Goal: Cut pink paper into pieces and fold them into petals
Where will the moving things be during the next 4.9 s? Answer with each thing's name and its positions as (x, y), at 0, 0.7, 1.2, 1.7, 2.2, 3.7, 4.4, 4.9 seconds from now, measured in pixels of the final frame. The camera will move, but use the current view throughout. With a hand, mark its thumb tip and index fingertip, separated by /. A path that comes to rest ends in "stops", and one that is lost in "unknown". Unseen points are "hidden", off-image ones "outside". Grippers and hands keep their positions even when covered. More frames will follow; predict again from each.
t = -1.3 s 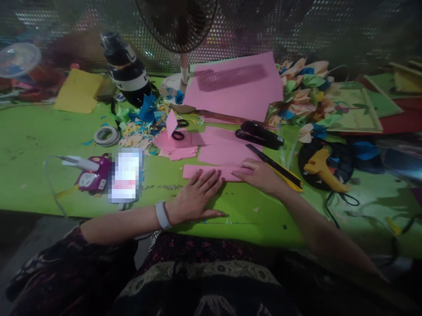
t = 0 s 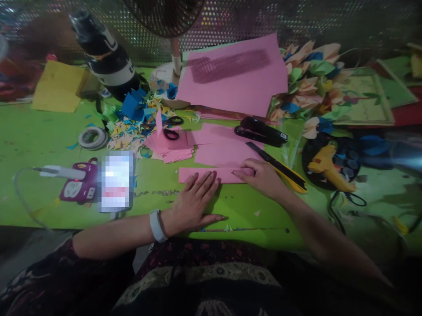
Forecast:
left hand: (223, 221)/(221, 178) (223, 220)/(222, 177) (223, 219)/(222, 177) (223, 219)/(222, 177) (223, 217)/(222, 177) (221, 216)/(221, 178) (196, 217)/(195, 175) (194, 216)/(192, 175)
right hand: (232, 170)/(240, 174) (232, 170)/(241, 175) (232, 170)/(241, 175) (233, 170)/(242, 175) (233, 170)/(242, 175) (229, 186)/(228, 166) (237, 209)/(238, 175) (193, 182)/(206, 189)

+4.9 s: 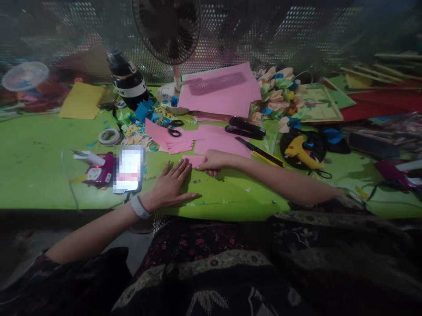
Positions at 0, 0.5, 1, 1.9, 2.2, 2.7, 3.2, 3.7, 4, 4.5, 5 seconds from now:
narrow folded pink paper strip: (208, 162) (209, 162) (206, 162) (206, 162) (201, 164) (204, 162) (202, 163) (203, 168) (203, 167) (205, 167) (206, 173)
yellow and black utility knife: (261, 153) (261, 153) (261, 153) (261, 153) (261, 153) (262, 152) (260, 163) (262, 165) stops
left hand: (196, 196)/(193, 162) (195, 196)/(193, 162) (200, 179)/(192, 166) (188, 168)/(173, 174) (180, 156)/(170, 161) (209, 166)/(202, 155) (213, 167)/(206, 160) (215, 164)/(211, 157) (213, 162)/(214, 161) (215, 165)/(216, 163) (217, 173)/(215, 175)
right hand: (194, 169)/(206, 173) (220, 171)/(236, 175) (223, 167)/(235, 171) (218, 171)/(232, 172) (214, 173)/(228, 172) (256, 155)/(259, 151) (260, 165)/(257, 162) (261, 168)/(258, 165) (263, 170)/(260, 166) stops

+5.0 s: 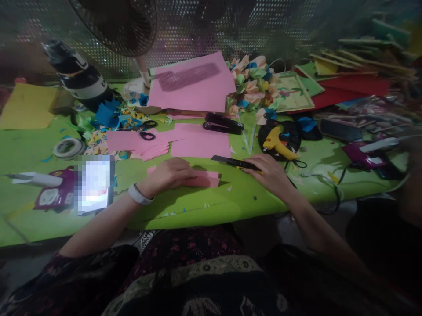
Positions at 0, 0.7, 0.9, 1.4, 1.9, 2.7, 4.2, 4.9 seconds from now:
narrow folded pink paper strip: (185, 177) (176, 167) (175, 168) (175, 168) (175, 168) (176, 169) (193, 158) (192, 158)
yellow and black utility knife: (242, 164) (231, 164) (230, 164) (226, 167) (225, 169) (224, 169) (241, 151) (237, 154)
left hand: (195, 177)/(195, 178) (190, 164)/(196, 155) (196, 193)/(204, 165) (196, 195)/(203, 165) (197, 196)/(202, 162) (199, 197)/(202, 160) (212, 173)/(210, 148) (200, 190)/(199, 159)
right hand: (244, 168)/(240, 163) (233, 166)/(228, 161) (233, 167)/(227, 162) (228, 170)/(221, 165) (227, 173)/(221, 169) (227, 173)/(219, 168) (240, 154)/(234, 150) (237, 157)/(231, 152)

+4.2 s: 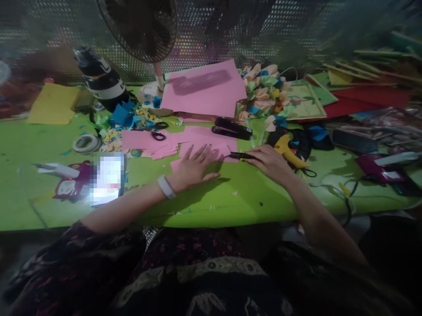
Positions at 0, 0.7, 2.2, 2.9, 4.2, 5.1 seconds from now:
narrow folded pink paper strip: (201, 160) (200, 159) (194, 160) (198, 158) (192, 160) (182, 163)
yellow and black utility knife: (249, 156) (245, 159) (234, 162) (234, 160) (222, 163) (215, 164)
left hand: (218, 175)/(219, 151) (206, 192)/(207, 161) (213, 188)/(213, 155) (210, 182)/(209, 151) (198, 185)/(201, 157) (184, 191)/(190, 161)
right hand: (248, 159)/(242, 155) (245, 162)/(238, 156) (233, 165)/(226, 161) (237, 163)/(229, 158) (224, 167)/(217, 162) (218, 167)/(210, 162)

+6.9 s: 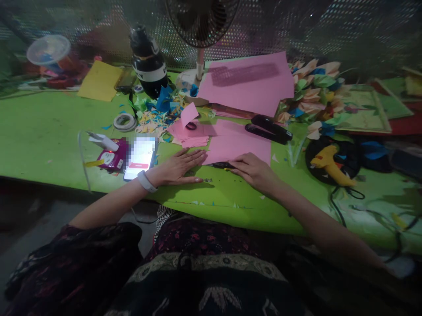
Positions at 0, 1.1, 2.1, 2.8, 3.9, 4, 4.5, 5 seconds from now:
narrow folded pink paper strip: (203, 158) (214, 158) hidden (232, 127) (225, 118) (225, 118) (223, 118) (218, 116)
medium pink paper sheet: (241, 144) (241, 144) (241, 144) (241, 144) (241, 144) (241, 144) (242, 141) (238, 134)
yellow and black utility knife: (229, 166) (294, 158) (302, 159) stops
black stapler: (269, 129) (269, 129) (272, 128) (266, 127) (256, 121) stops
left hand: (200, 183)/(210, 155) (204, 166)/(206, 154) unknown
right hand: (232, 171)/(224, 164) (292, 163)/(285, 158) (261, 134)/(256, 120) (260, 132)/(258, 121) (252, 123)/(248, 112) (247, 122)/(243, 111) (239, 157)/(233, 149) (240, 150)/(234, 143)

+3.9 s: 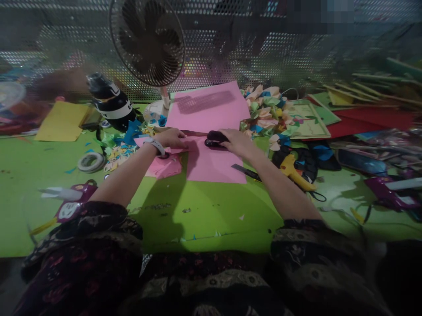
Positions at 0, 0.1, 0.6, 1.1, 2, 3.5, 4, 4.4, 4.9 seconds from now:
medium pink paper sheet: (216, 164) (216, 164) (213, 163) (205, 159) (200, 184) stops
right hand: (220, 143)/(215, 134) (217, 143)/(211, 133) (214, 177)/(208, 170) (213, 173)/(207, 166) (220, 195)/(215, 189) (213, 211)/(208, 182) stops

